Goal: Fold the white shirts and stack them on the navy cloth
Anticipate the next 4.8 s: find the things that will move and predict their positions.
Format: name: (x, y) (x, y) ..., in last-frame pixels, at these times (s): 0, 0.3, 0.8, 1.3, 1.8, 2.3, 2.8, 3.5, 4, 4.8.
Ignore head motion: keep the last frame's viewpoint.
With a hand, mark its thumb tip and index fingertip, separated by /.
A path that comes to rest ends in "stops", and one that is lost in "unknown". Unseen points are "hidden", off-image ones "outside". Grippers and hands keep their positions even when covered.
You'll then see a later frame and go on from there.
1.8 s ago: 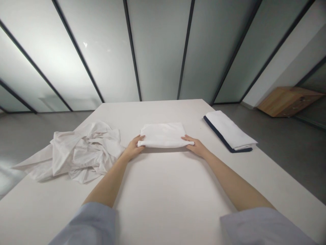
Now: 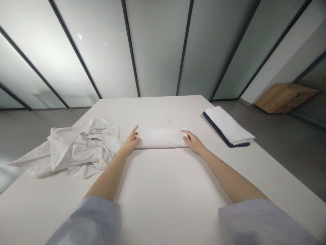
folded white shirt: (162, 138) (162, 142) (162, 146) (166, 148) (166, 145) (165, 143) (165, 141) (166, 137) stops
left hand: (140, 140)/(137, 126) (141, 136)/(144, 132) (139, 138)/(142, 139) (144, 146)/(144, 144) (143, 141)/(142, 140) (135, 134)/(133, 134) (143, 136)/(142, 134) (149, 141)/(146, 132) (146, 138)/(141, 131) (143, 135)/(141, 132)
right hand: (184, 138)/(181, 132) (185, 138)/(181, 134) (187, 139)/(182, 135) (189, 138)/(184, 134) (189, 137)/(185, 134) (189, 137)/(185, 133) (190, 137)/(186, 133) (180, 140)/(182, 137) (173, 135)/(178, 134) (164, 134)/(168, 133)

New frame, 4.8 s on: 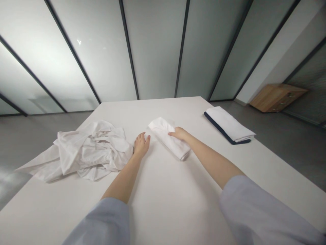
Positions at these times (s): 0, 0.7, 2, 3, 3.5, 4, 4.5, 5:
folded white shirt: (169, 138) (210, 138) hidden (233, 122) stops
left hand: (148, 136)/(146, 133) (148, 137)/(147, 134) (147, 137)/(144, 135) (151, 143)/(149, 138) stops
right hand: (168, 134)/(172, 133) (208, 129)/(215, 132) unknown

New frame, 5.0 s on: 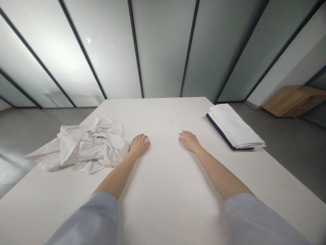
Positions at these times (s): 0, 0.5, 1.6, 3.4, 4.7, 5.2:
white button-up shirt: (94, 142) (94, 141) (145, 116) (163, 128) (167, 136) (167, 139)
left hand: (148, 142)/(147, 138) (124, 138)/(119, 133) (168, 129)/(171, 121) unknown
right hand: (180, 138)/(179, 135) (180, 138)/(179, 134) (185, 133)/(183, 130) (173, 140)/(169, 141) (196, 129)/(195, 127) (179, 136)/(182, 132)

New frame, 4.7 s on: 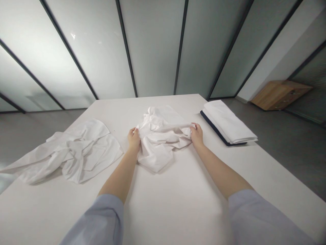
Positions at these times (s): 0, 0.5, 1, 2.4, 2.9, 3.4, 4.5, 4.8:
white button-up shirt: (162, 136) (163, 139) (166, 139) (164, 131) (162, 126) (161, 126) (162, 122) (162, 122)
left hand: (137, 129)/(138, 129) (151, 138)/(150, 130) (157, 145)/(158, 138) (146, 142)/(148, 139) (153, 134)/(151, 134) (159, 141)/(158, 136) (140, 132)/(137, 123) (142, 132)/(138, 122)
right hand: (191, 127)/(190, 125) (175, 135)/(177, 131) (181, 133)/(181, 132) (181, 136)/(181, 137) (184, 124)/(185, 126) (181, 137)/(177, 134) (198, 125)/(195, 129) (193, 127)/(192, 123)

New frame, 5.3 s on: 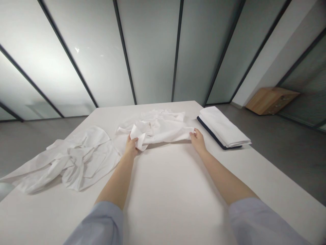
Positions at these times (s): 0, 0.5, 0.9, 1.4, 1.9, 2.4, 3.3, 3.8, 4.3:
white button-up shirt: (161, 129) (164, 139) (164, 144) (165, 144) (166, 149) (168, 152) (166, 160) (165, 162) (170, 162)
left hand: (138, 138)/(133, 130) (135, 133)/(130, 131) (146, 146)/(145, 139) (140, 138)/(141, 137) (143, 140)/(137, 140) (146, 150)/(148, 142) (149, 143)/(146, 137) (143, 146)/(144, 140) (146, 145)/(143, 140)
right hand: (189, 133)/(189, 128) (202, 128)/(201, 124) (176, 141)/(176, 139) (181, 146)/(182, 137) (188, 150)/(190, 137) (188, 152)/(190, 139) (180, 144)/(181, 137) (169, 146)/(166, 146) unknown

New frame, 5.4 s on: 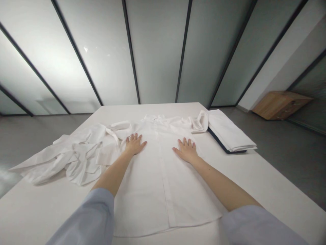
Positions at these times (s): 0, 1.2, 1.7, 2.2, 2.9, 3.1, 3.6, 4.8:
white button-up shirt: (163, 169) (164, 167) (163, 163) (162, 161) (165, 163) (164, 162) (163, 162) (162, 165)
left hand: (146, 142)/(141, 136) (146, 142)/(141, 139) (149, 130)/(147, 124) (151, 128)/(143, 122) (148, 131)/(143, 128) (149, 130)/(141, 126) (148, 128)/(143, 126) (151, 140)/(147, 135)
right hand: (173, 149)/(178, 141) (176, 141)/(181, 137) (167, 128)/(168, 122) (166, 128)/(170, 124) (164, 127)/(170, 123) (167, 127)/(170, 123) (166, 133)/(170, 128) (173, 138)/(174, 135)

